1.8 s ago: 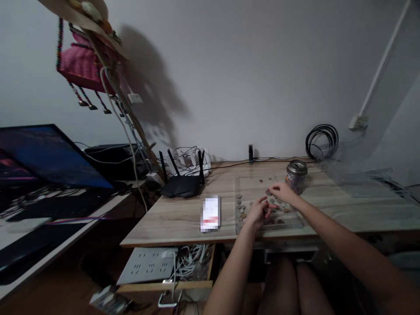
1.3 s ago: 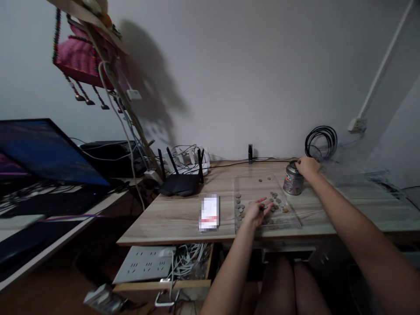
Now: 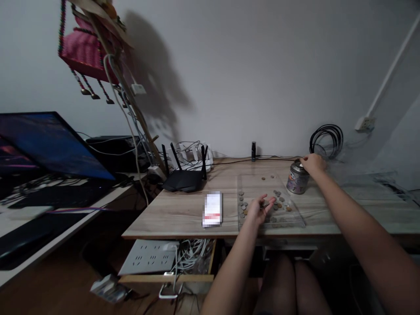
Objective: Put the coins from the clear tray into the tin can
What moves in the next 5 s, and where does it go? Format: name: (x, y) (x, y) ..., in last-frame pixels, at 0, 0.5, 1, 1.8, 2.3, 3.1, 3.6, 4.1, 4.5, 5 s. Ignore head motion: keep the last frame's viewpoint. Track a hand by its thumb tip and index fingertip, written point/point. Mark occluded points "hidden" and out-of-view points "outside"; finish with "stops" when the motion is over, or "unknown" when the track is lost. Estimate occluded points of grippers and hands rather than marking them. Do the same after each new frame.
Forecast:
small silver coin: hidden hidden hidden (270, 196) (300, 160) hidden hidden hidden hidden hidden
small coin: hidden hidden hidden hidden hidden hidden hidden (263, 202) (273, 193) (301, 159)

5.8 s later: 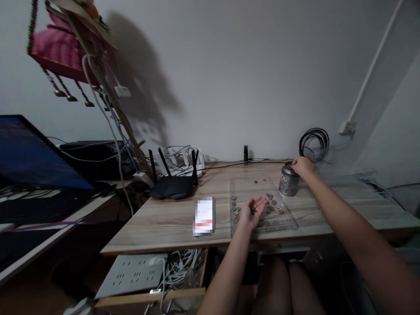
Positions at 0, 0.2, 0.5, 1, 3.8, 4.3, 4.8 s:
left hand: (254, 199)/(261, 197) (250, 197)/(259, 196) (247, 197)/(258, 195) (254, 199)/(259, 198) (272, 241)/(273, 220) (264, 220)/(263, 212) (270, 222)/(274, 228)
right hand: (292, 165)/(293, 165) (277, 175)/(276, 176) (254, 211)/(250, 211) (270, 179)/(270, 182) unknown

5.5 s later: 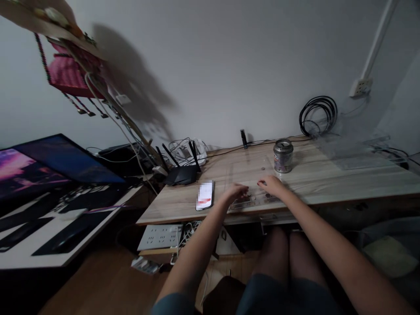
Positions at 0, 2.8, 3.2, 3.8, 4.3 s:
handful of coins: hidden (216, 200) (219, 200) (237, 189) (239, 187)
left hand: (246, 187)/(244, 187) (215, 196)/(215, 189) (217, 195)/(218, 189) (238, 184)/(236, 184) (238, 182)/(239, 178)

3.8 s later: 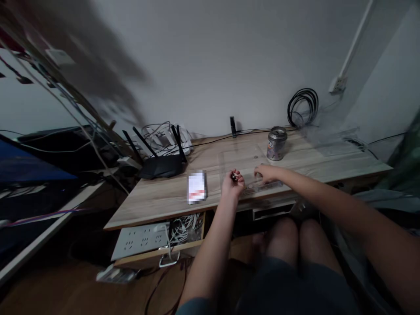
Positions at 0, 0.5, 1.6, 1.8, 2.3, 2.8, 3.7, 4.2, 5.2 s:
handful of coins: (234, 178) (236, 175) (243, 180) (243, 181) (251, 181) (247, 175) stops
small coin: hidden hidden hidden hidden (250, 177) (274, 129) hidden hidden hidden
left hand: (235, 172)/(233, 172) (235, 171)/(236, 166) (241, 176)/(243, 172) (240, 177)/(243, 172) (251, 174)/(252, 167) (249, 168)/(251, 163) (245, 167)/(248, 169) (250, 169)/(252, 166) (247, 165)/(250, 166)
right hand: (262, 184)/(256, 177) (265, 187)/(262, 185) (272, 185)/(270, 183) (263, 179)/(262, 179) (252, 179)/(251, 177) (272, 133)/(273, 135) (266, 136)/(264, 136) (268, 133)/(270, 134) (276, 130)/(276, 130)

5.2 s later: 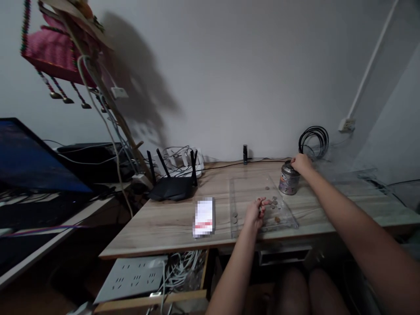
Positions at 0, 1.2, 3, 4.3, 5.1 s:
small coin: hidden hidden hidden (260, 208) (288, 161)
left hand: (262, 198)/(264, 199) (262, 199)/(266, 201) (261, 200)/(265, 199) (251, 197)/(261, 196) (254, 199)/(261, 196)
right hand: (291, 163)/(291, 163) (279, 170)/(278, 170) (291, 163)/(293, 162) (262, 212)/(260, 210) (287, 162)/(287, 161)

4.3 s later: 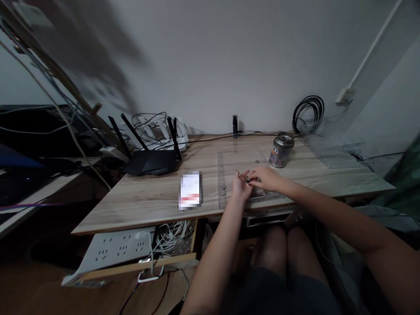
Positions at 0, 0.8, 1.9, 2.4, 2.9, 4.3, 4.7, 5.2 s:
small coin: (248, 180) (281, 133) hidden hidden hidden hidden hidden hidden
small coin: hidden hidden hidden (260, 157) (283, 135) hidden hidden hidden
left hand: (239, 170)/(250, 169) (242, 171)/(249, 169) (239, 170)/(248, 168) (241, 168)/(251, 168) (248, 172)/(251, 169) (256, 174)/(254, 172) (255, 179)/(254, 175) (253, 171)/(254, 170)
right hand: (250, 185)/(248, 182) (279, 134)/(279, 133) (282, 135)/(287, 134) (263, 155)/(263, 157) (285, 134)/(286, 134) (262, 167)/(260, 167) (264, 175)/(263, 173) (259, 167)/(258, 167)

